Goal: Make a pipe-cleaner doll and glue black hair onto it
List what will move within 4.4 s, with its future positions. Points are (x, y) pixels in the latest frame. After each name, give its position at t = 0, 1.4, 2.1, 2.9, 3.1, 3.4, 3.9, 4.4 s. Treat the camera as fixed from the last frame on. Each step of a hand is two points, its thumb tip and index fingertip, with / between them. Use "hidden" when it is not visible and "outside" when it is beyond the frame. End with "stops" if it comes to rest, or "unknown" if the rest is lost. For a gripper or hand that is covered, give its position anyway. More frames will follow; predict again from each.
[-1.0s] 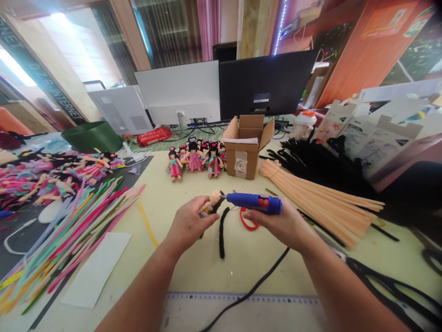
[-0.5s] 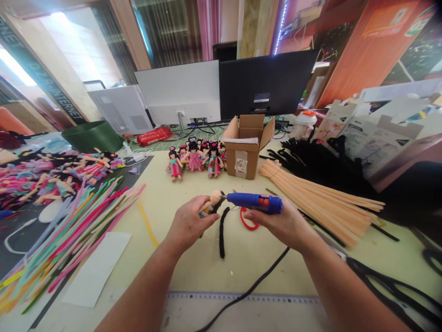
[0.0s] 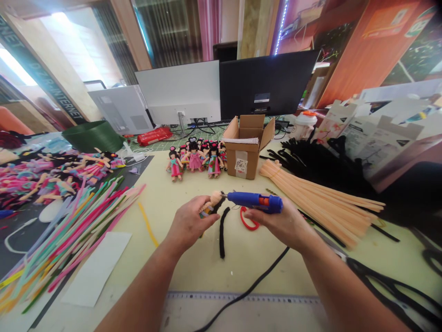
blue hot glue gun: (257, 202) (253, 205) (262, 201) (269, 203) stops
pipe-cleaner doll with yellow and green skirt: (209, 207) (208, 206) (202, 204) (177, 200) (162, 206) (142, 224) (144, 256) (189, 253)
short black pipe-cleaner piece: hidden hidden hidden (174, 245) (174, 245) (168, 247) (170, 245) (200, 227)
left hand: (218, 215)/(214, 204) (216, 214)/(214, 204) (211, 207)/(207, 198) (178, 189)/(176, 188) (160, 197)/(159, 195) (131, 216)/(140, 213) (135, 249)/(141, 235) (187, 243)/(182, 230)
right hand: (243, 211)/(250, 214) (238, 216)/(251, 220) (246, 207)/(256, 214) (271, 205)/(279, 198) (245, 215)/(247, 216) (183, 240)/(181, 242) (184, 238)/(182, 242) (202, 222)/(207, 221)

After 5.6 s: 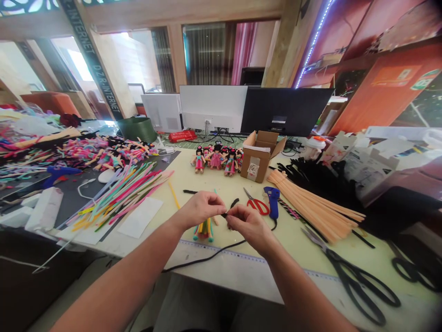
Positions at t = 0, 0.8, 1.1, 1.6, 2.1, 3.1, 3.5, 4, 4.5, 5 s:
short black pipe-cleaner piece: (227, 217) (281, 182) (293, 163) (289, 173) (270, 183) (260, 188) (259, 190) (262, 190) (257, 187) (248, 191)
right hand: (227, 217)/(229, 220) (279, 187)/(277, 191) (289, 170)/(287, 173) (288, 179)/(279, 180) (266, 190)/(263, 191) (256, 195)/(256, 197) (255, 196)/(255, 198) (256, 196)/(255, 198) (254, 196)/(252, 197) (247, 200)/(245, 200)

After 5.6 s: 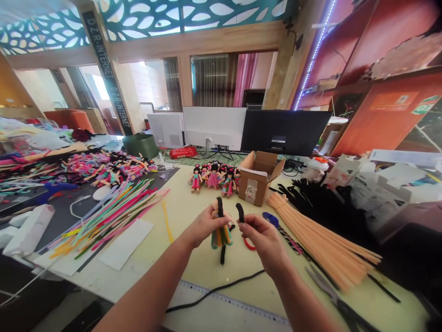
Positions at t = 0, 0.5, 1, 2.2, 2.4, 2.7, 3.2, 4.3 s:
pipe-cleaner doll with yellow and green skirt: (220, 227) (221, 238) (225, 246) (232, 252) (232, 255) (233, 260) (230, 263) (228, 270)
short black pipe-cleaner piece: (240, 213) (234, 220) (237, 225) (239, 225) (236, 230) (237, 235) (239, 236) (238, 244)
left hand: (232, 220)/(229, 214) (228, 224)/(234, 214) (232, 227)/(239, 216) (235, 225)/(242, 223) (233, 225)/(241, 221) (234, 229)/(242, 227) (243, 247)/(244, 241) (239, 253)/(241, 251)
right hand: (239, 223)/(239, 223) (235, 232)/(235, 221) (241, 238)/(239, 217) (240, 241)/(237, 218) (241, 239)/(233, 220) (242, 231)/(231, 225) (245, 236)/(238, 228) (239, 242)/(233, 238)

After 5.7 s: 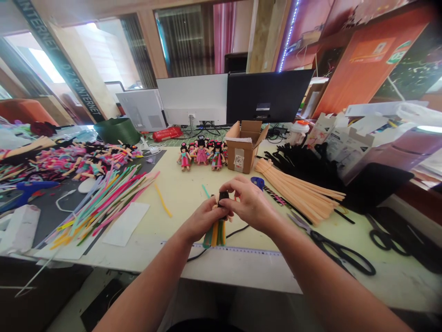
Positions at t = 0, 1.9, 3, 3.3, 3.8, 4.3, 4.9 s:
pipe-cleaner doll with yellow and green skirt: (218, 221) (212, 219) (204, 245) (207, 256) (190, 216) (192, 211) (194, 220)
short black pipe-cleaner piece: (225, 199) (219, 196) (207, 221) (210, 231) (189, 197) (193, 194) hidden
left hand: (230, 207)/(230, 210) (224, 206)/(224, 205) (213, 230)/(215, 229) (216, 241)/(218, 243) (194, 200)/(198, 198) (196, 198)/(188, 186) (212, 190)/(210, 192)
right hand: (224, 199)/(221, 195) (217, 199)/(213, 196) (207, 225)/(202, 215) (209, 235)/(205, 227) (220, 198)/(216, 199) (215, 200)/(215, 202) (214, 197)/(214, 205)

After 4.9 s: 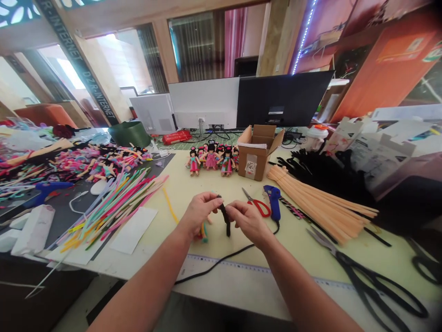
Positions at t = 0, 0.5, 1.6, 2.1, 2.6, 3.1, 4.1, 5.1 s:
left hand: (224, 201)/(222, 203) (230, 205)/(227, 206) (231, 205)/(226, 204) (229, 202)/(226, 205) (228, 201)/(223, 205) (228, 202)/(220, 207) (227, 204)/(219, 207) (236, 212)/(230, 213)
right hand: (226, 209)/(226, 217) (232, 221)/(233, 221) (231, 224)/(236, 225) (230, 217)/(234, 221) (227, 221)/(231, 225) (229, 220)/(233, 225) (230, 220)/(234, 225) (234, 225)/(235, 225)

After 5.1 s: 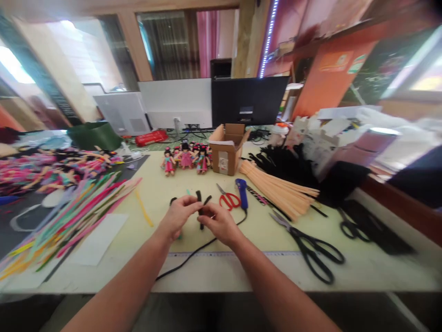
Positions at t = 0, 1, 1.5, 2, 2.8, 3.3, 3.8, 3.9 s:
blue hot glue gun: (242, 191) (241, 188) (233, 172) (228, 180) (219, 186) stops
pipe-cleaner doll with yellow and green skirt: hidden (169, 221) (171, 214) (184, 199) (184, 204) stops
short black pipe-cleaner piece: hidden (173, 205) (180, 198) (190, 182) (193, 190) stops
short black pipe-cleaner piece: (200, 199) (206, 229) stops
left hand: (204, 204)/(200, 206) (169, 207)/(164, 210) (176, 209)/(176, 204) (192, 193)/(198, 188) (195, 200)/(199, 195) stops
right hand: (203, 216)/(205, 216) (233, 190)/(238, 190) (225, 181)/(226, 176) (219, 188)/(220, 189) (211, 195)/(217, 197) stops

